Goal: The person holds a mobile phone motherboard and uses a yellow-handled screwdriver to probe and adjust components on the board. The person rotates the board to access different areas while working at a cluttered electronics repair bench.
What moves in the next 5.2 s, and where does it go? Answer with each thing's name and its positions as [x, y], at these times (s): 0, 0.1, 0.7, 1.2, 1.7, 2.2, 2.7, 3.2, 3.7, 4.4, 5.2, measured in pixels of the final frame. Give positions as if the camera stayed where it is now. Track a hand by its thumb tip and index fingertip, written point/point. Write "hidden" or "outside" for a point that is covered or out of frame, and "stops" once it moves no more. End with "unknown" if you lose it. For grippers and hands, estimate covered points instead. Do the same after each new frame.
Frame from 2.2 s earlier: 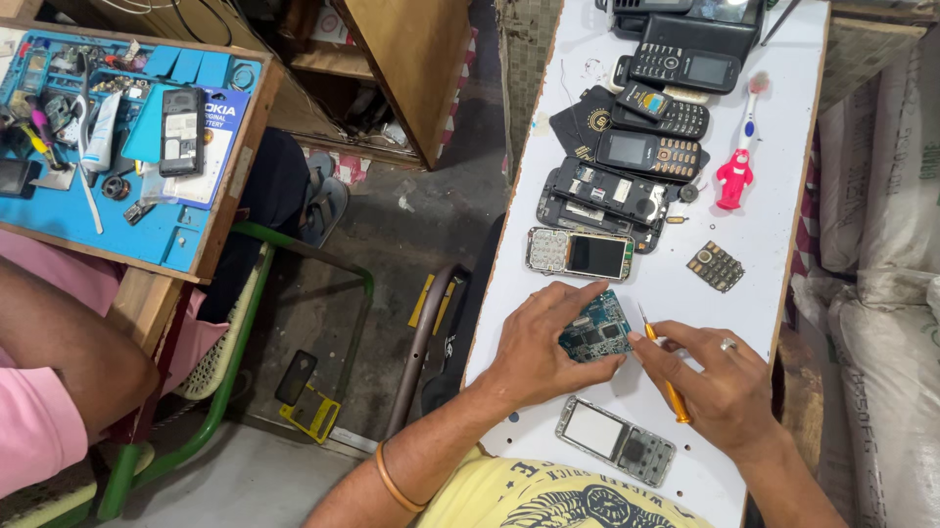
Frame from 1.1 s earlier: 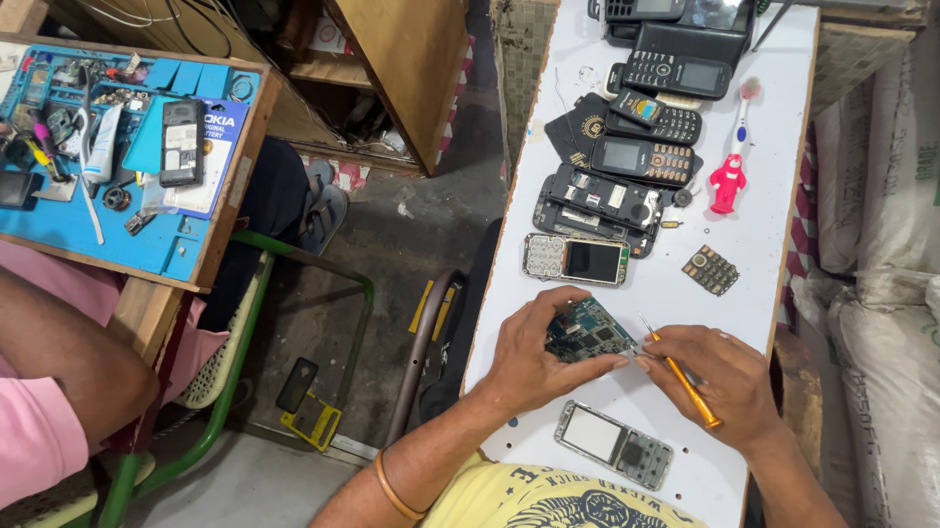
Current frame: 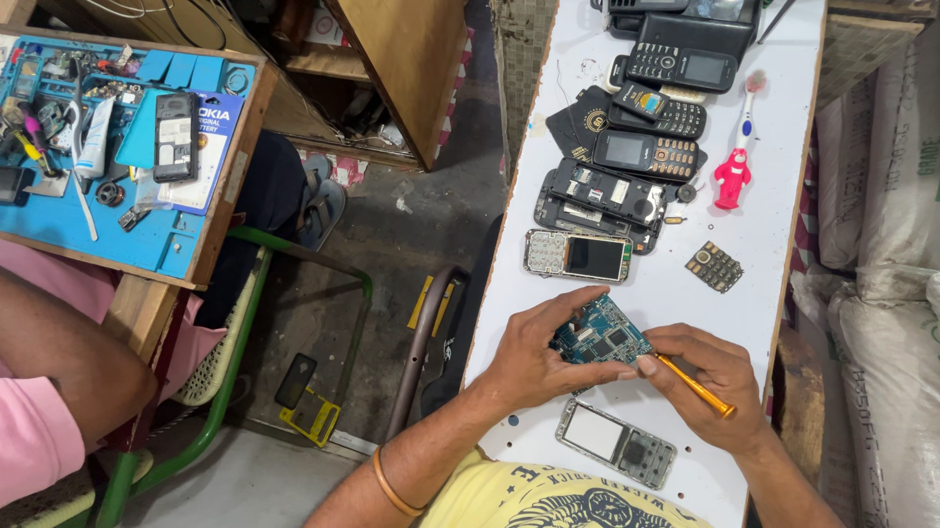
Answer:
blue-green phone motherboard: [601, 334] [600, 336] [567, 329] [541, 337] [568, 347] [555, 342] [555, 342] [555, 342] [555, 342] [555, 342] [557, 353]
yellow-handled screwdriver: [690, 383] [688, 383] [724, 365] [675, 366] [662, 379] [688, 394] [679, 400] [693, 394] [704, 392] [748, 382] [718, 380]
left hand: [623, 379]/[602, 288] [623, 377]/[603, 291] [573, 341]/[580, 316] [547, 343]/[546, 292] [595, 359]/[592, 324] [624, 367]/[626, 356] [623, 370]/[625, 357] [622, 365]/[626, 355] [616, 357]/[617, 349] [625, 363]/[633, 351] [576, 371]/[577, 324]
right hand: [644, 364]/[638, 351] [644, 364]/[636, 351] [686, 330]/[680, 318] [650, 339]/[653, 322] [641, 351]/[644, 338] [647, 369]/[650, 352] [641, 371]/[646, 355] [647, 365]/[650, 351] [658, 363]/[657, 350] [691, 349]/[698, 338] [668, 340]/[675, 332]

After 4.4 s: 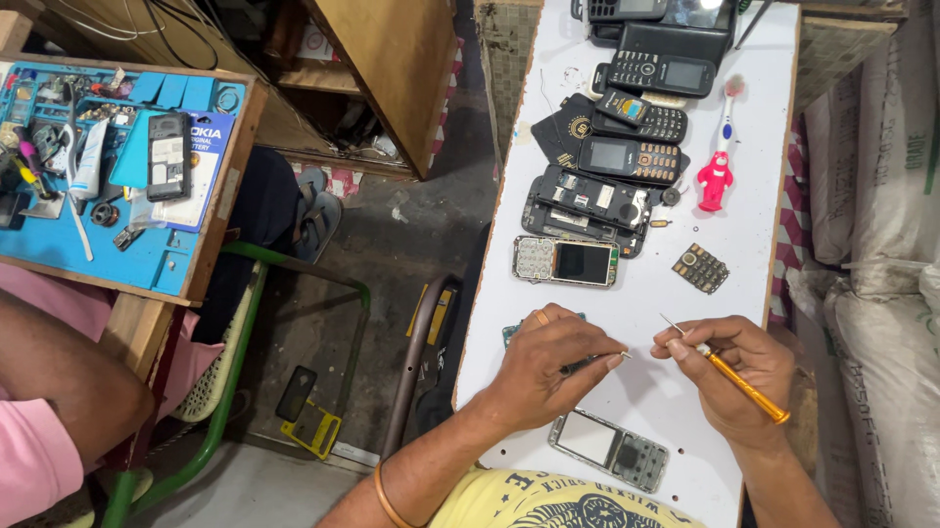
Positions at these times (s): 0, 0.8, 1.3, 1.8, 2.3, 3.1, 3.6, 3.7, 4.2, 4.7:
blue-green phone motherboard: [546, 343] [543, 357] [531, 382] [514, 368] stops
yellow-handled screwdriver: [737, 380] [708, 379] [664, 386] [689, 404] [694, 418] [720, 404] [732, 402] [758, 409] [867, 375] [750, 368]
left hand: [613, 364]/[621, 352] [567, 373]/[566, 326] [568, 337]/[567, 322] [605, 334]/[614, 342] [626, 351]/[631, 355] [631, 360]/[629, 346] [626, 357]/[628, 340] [603, 349]/[601, 331] [475, 316]/[467, 305] [483, 323]/[478, 302]
right hand: [681, 349]/[687, 338] [658, 340]/[664, 332] [621, 352]/[627, 344] [634, 359]/[652, 350] [639, 368]/[661, 365] [669, 362]/[679, 354] [681, 358]/[692, 349] [708, 355]/[725, 348] [827, 317]/[848, 329] [741, 316]/[733, 317]

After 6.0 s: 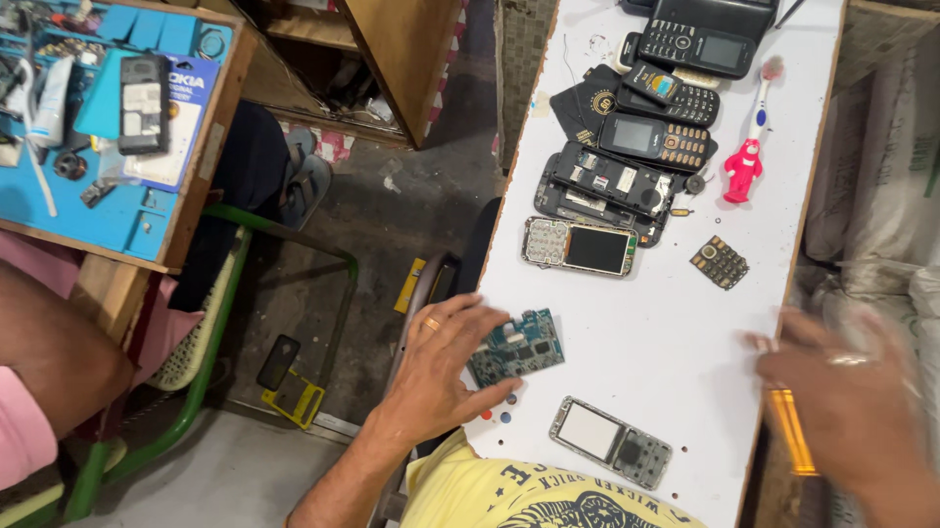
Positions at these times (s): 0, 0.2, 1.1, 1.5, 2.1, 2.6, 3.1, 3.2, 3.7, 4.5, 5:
blue-green phone motherboard: [515, 348] [512, 332] [628, 287] [641, 289] [602, 293] [654, 289] [653, 287] [650, 286] [645, 290] [652, 293] [653, 301]
yellow-handled screwdriver: [787, 424] [878, 441] [832, 468] [792, 477] [776, 461] [798, 436] [788, 422] [861, 406] [762, 406] [794, 403] [868, 450]
left hand: [517, 390]/[505, 320] [507, 368]/[507, 306] [568, 337]/[552, 260] [569, 338]/[551, 264] [567, 338]/[551, 259] [568, 339]/[551, 259] [565, 339]/[549, 262] [565, 339]/[546, 261] [563, 341]/[547, 265] [564, 342]/[548, 265] [577, 347]/[556, 258]
right hand: [764, 388]/[757, 377] [837, 391]/[835, 388] [797, 423]/[798, 418] [774, 425]/[773, 420] [779, 415]/[794, 416] [799, 388]/[805, 396] [799, 380]/[800, 376] [858, 367]/[861, 369] [764, 368]/[760, 360] [796, 355]/[785, 350] [812, 371]/[835, 382]

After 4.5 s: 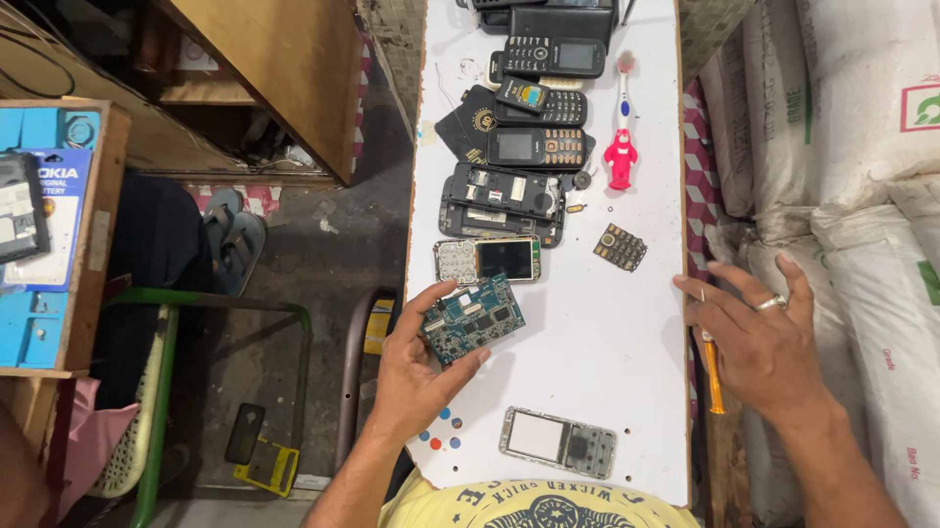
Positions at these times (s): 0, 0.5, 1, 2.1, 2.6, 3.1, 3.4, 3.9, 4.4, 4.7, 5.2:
blue-green phone motherboard: [472, 318] [478, 322] [515, 338] [538, 342] [540, 337] [545, 343] [539, 335] [533, 327] [525, 326] [524, 327] [529, 334]
yellow-handled screwdriver: [711, 364] [772, 396] [623, 406] [650, 397] [650, 390] [657, 388] [658, 390] [658, 388] [651, 392] stops
left hand: [484, 356]/[455, 284] [495, 358]/[459, 276] [521, 385]/[503, 303] [519, 372]/[509, 302] [516, 358]/[510, 355] [525, 370]/[512, 366] [519, 354]/[516, 332] [512, 346]/[507, 296] [505, 343]/[498, 280] [504, 343]/[497, 283] [507, 351]/[505, 296]
right hand: [704, 317]/[694, 315] [713, 332]/[734, 338] [563, 376]/[569, 329] [584, 348]/[587, 342] [588, 350]/[589, 333] [594, 349]/[594, 335] [592, 355]/[589, 330] [594, 351]/[582, 323] [583, 357]/[577, 329] [583, 356]/[575, 331] [581, 355]/[581, 342]

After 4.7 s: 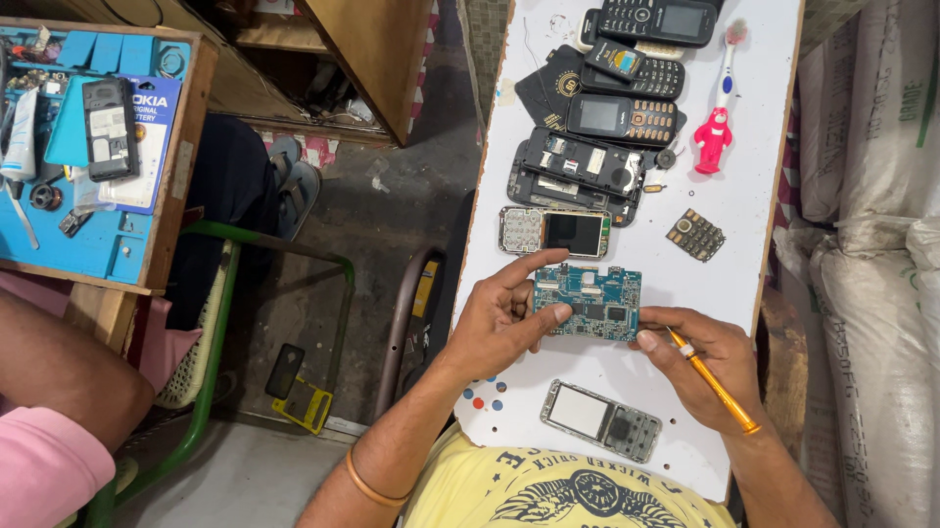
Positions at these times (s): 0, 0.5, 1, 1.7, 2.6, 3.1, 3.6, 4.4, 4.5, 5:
blue-green phone motherboard: [586, 302] [590, 309] [598, 316] [596, 314] [588, 312] [583, 313] [572, 305] [573, 310] [573, 309] [602, 323]
yellow-handled screwdriver: [715, 384] [707, 382] [715, 382] [711, 382] [711, 385] [704, 390] [640, 390] [627, 376] [627, 376] [666, 358]
left hand: [567, 314]/[564, 253] [569, 322]/[572, 267] [574, 330]/[579, 273] [569, 322]/[567, 268] [565, 318]/[559, 254] [563, 313]/[562, 267] [562, 306]/[565, 266] [563, 313]/[565, 269] [563, 313]/[565, 271] [593, 368]/[587, 325]
right hand: [643, 338]/[637, 313] [640, 337]/[641, 324] [645, 332]/[646, 328] [642, 337]/[643, 330] [643, 338]/[633, 327] [639, 333]/[638, 323] [612, 332]/[618, 326] [610, 329]/[617, 323] [609, 328]/[617, 322] [638, 312]/[650, 307]

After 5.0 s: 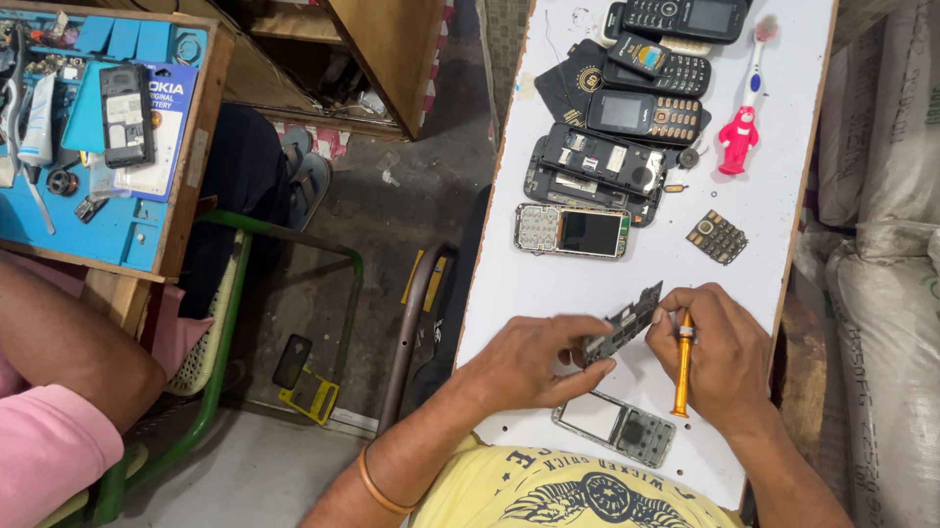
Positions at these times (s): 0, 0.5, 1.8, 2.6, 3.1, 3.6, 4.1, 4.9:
blue-green phone motherboard: [620, 326] [637, 330] [593, 289] [599, 300] [596, 298] [597, 299] [613, 333] [647, 371]
yellow-handled screwdriver: [684, 362] [730, 358] [767, 384] [722, 365] [676, 393] [656, 387] [673, 373] [725, 390]
left hand: [610, 370]/[605, 326] [594, 356]/[630, 324] [576, 302]/[585, 293] [584, 313]/[586, 313] [583, 314]/[586, 305] [585, 316]/[576, 322] [607, 368]/[586, 351] [625, 382]/[620, 373]
right hand: [656, 315]/[670, 311] [670, 309]/[664, 305] [686, 345]/[685, 338] [657, 321]/[653, 308] [647, 327]/[657, 321] [638, 320]/[649, 314] [654, 318]/[672, 309] [678, 332]/[675, 326]

